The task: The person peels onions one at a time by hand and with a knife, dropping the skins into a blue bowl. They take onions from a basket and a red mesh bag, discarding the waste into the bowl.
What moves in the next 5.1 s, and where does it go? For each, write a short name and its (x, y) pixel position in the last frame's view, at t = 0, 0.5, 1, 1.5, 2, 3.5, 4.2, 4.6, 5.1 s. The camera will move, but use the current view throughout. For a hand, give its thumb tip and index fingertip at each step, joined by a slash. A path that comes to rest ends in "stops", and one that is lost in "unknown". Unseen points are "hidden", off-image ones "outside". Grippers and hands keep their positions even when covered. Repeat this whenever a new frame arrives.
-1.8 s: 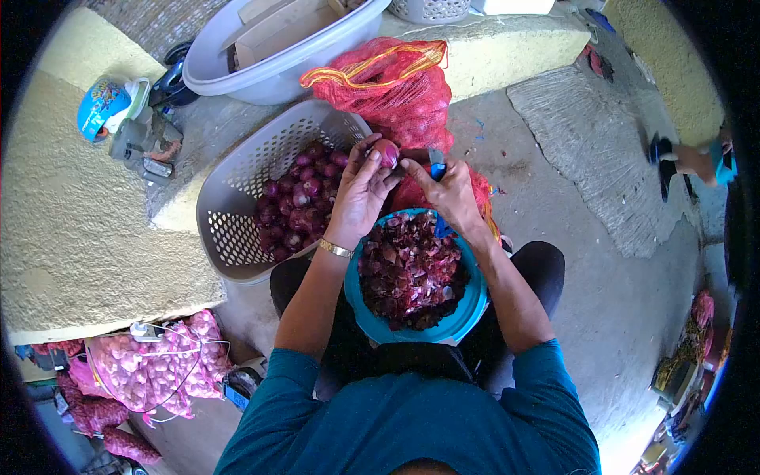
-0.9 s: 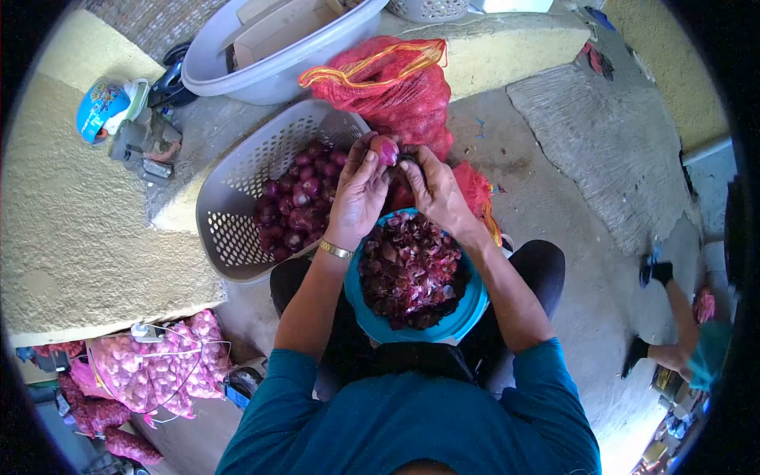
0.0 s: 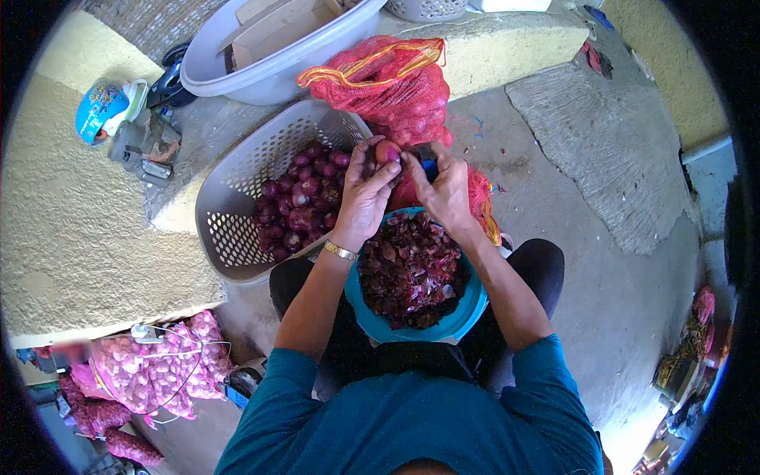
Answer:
small red onion: (387, 153) (397, 157) (401, 163) (385, 154) (396, 160) (387, 156) (379, 153) (383, 153) (388, 158)
blue-handled knife: (432, 173) (439, 164) (454, 162) (452, 182) (447, 174) (431, 169) (430, 168) (435, 161) (434, 161)
left hand: (388, 162)/(379, 137) (394, 165)/(393, 140) (396, 172)/(401, 143) (380, 163)/(387, 136) (402, 174)/(397, 145) (384, 159)/(376, 144) (379, 159)/(370, 142) (382, 161)/(375, 142) (382, 161)/(383, 142)
right hand: (409, 158)/(415, 156) (413, 150)/(422, 149) (425, 138)/(428, 140) (419, 172)/(424, 172) (417, 160)/(417, 156) (410, 160)/(412, 157) (402, 161)/(410, 165) (410, 150)/(416, 149) (400, 147)/(407, 148)

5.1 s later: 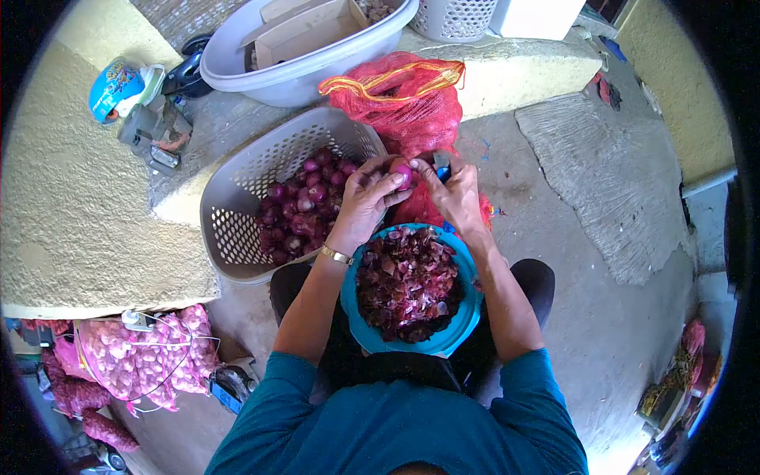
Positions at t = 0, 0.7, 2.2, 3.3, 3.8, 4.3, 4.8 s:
small red onion: (401, 173) (378, 176) (347, 217) (365, 221) (356, 221) (356, 225) (357, 217)
blue-handled knife: (445, 180) (439, 217) (393, 210) (415, 215) (394, 212) (402, 212) (403, 208)
left hand: (396, 176)/(397, 158) (374, 179)/(380, 163) (362, 227)/(341, 213) (382, 232)/(363, 215) (370, 233)/(354, 215) (368, 236)/(351, 219) (370, 229)/(355, 213)
right hand: (414, 164)/(420, 166) (411, 212)/(415, 205) (361, 209)/(368, 215) (381, 213)/(383, 212) (371, 216)/(373, 213) (372, 217)/(372, 212) (376, 210)/(379, 208)

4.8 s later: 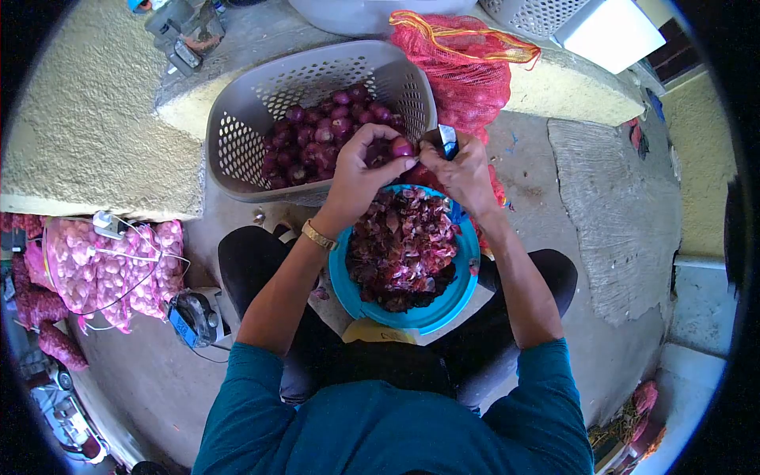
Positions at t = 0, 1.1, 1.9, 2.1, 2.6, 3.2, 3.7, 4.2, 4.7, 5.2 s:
small red onion: (401, 148) (398, 135) (411, 156) (410, 155) (394, 140) (403, 146) (403, 146) (400, 162) (392, 167) (392, 165)
blue-handled knife: (451, 156) (455, 188) (458, 165) (454, 161) (457, 178) (454, 164) (451, 157) (449, 162) (439, 167) (435, 168)
left hand: (411, 166)/(400, 144) (387, 136)/(392, 117) (413, 170)/(412, 147) (413, 169)/(412, 146) (385, 144)/(389, 121) (407, 161)/(399, 134) (408, 157)/(399, 125) (405, 167)/(391, 120) (397, 178)/(394, 160) (394, 168)/(396, 155)
right hand: (422, 148)/(425, 148) (425, 183)/(424, 175) (428, 155)/(433, 157) (426, 155)/(433, 159) (429, 169)/(427, 167) (421, 146)/(419, 150) (424, 148)/(426, 149) (419, 159)/(417, 147) (415, 170)/(419, 163) (411, 168)/(417, 156)

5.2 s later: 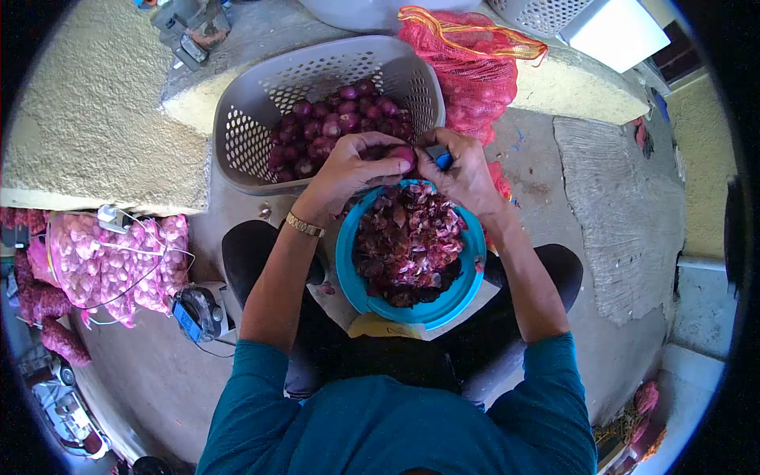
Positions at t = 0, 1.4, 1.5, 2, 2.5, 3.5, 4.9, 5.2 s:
small red onion: (401, 158) (399, 146) (397, 140) (390, 150) (388, 146) (383, 150) (387, 149) hidden
blue-handled knife: (444, 162) (447, 155) (450, 157) (460, 163) (452, 163) (454, 165) (449, 180) (443, 204)
left hand: (404, 161)/(405, 148) (391, 138)/(405, 139) (387, 133)/(404, 135) (394, 137)/(404, 129) (379, 129)/(398, 116) (395, 170)/(398, 114) (388, 141)/(397, 109) (342, 115)/(355, 108)
right hand: (420, 161)/(426, 149) (414, 152)/(421, 138) (415, 153)/(423, 138) (422, 149)/(422, 133) (408, 170)/(411, 151) (415, 143)/(413, 130) (415, 146)/(415, 158) (418, 196)/(431, 193)

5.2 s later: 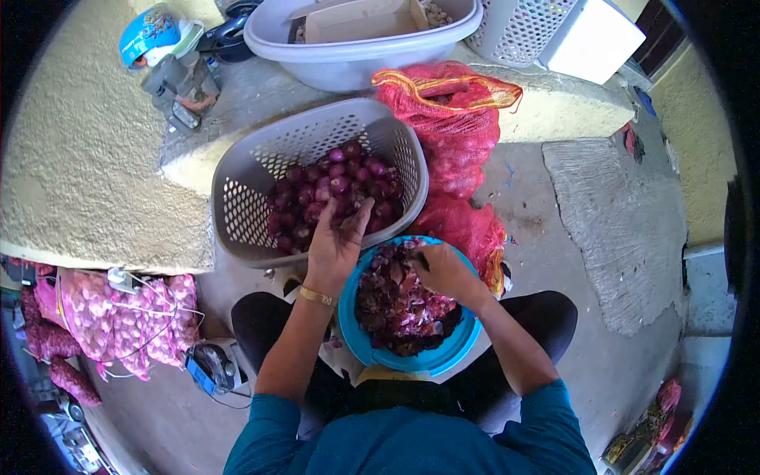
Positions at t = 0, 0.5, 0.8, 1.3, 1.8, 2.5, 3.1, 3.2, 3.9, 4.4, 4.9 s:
blue-handled knife: (432, 266) (443, 293) (448, 301) (443, 285) (434, 277) (460, 235) (448, 234) (448, 234) (443, 240) stops
large unpeeled red onion: hidden hidden hidden hidden (423, 111) (391, 232) (408, 229) (408, 230) (409, 238) (405, 232) (405, 228)
left hand: (328, 195)/(340, 184) (428, 115)/(432, 111) (441, 124)/(440, 124) (430, 133)/(431, 129) (440, 127)/(430, 100) (372, 220)/(400, 215) (377, 207)/(418, 205) (377, 209)/(420, 210) (394, 211)/(418, 218) (388, 209)/(407, 214) (386, 208)/(408, 209)
right hand: (408, 261)/(421, 256) (436, 313)/(433, 296) (427, 304)/(426, 283) (428, 287)/(434, 280) (426, 279)/(430, 276) (444, 236)/(447, 239) (402, 257)/(442, 226) (403, 255)/(442, 226) (400, 264)/(434, 234) (397, 253)/(431, 235) (398, 251)/(429, 233)

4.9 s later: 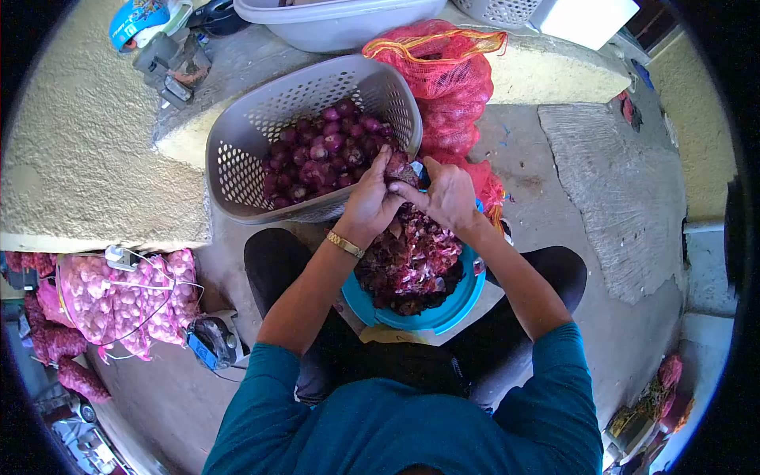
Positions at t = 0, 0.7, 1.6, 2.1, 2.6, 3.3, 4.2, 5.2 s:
blue-handled knife: (436, 182) (424, 181) (424, 173) (418, 177) (417, 181) (412, 173) (416, 172) (429, 208)
large unpeeled red onion: (400, 170) (392, 166) (390, 165) (387, 160) (385, 158) (380, 152) (382, 161) (357, 146)
left hand: (380, 151)/(403, 151) (373, 147)/(388, 150) (368, 133)/(393, 135) (355, 140)/(382, 137) (358, 144)/(384, 139) (350, 136)/(378, 129) (360, 130)/(380, 137) (327, 131)/(355, 121)
right hand: (394, 191)/(425, 175) (388, 185)/(411, 168) (393, 184)/(421, 169) (388, 171)/(409, 159) (383, 170)/(403, 165) (383, 164)/(402, 166) (385, 178)/(408, 158) (412, 233)/(417, 197)

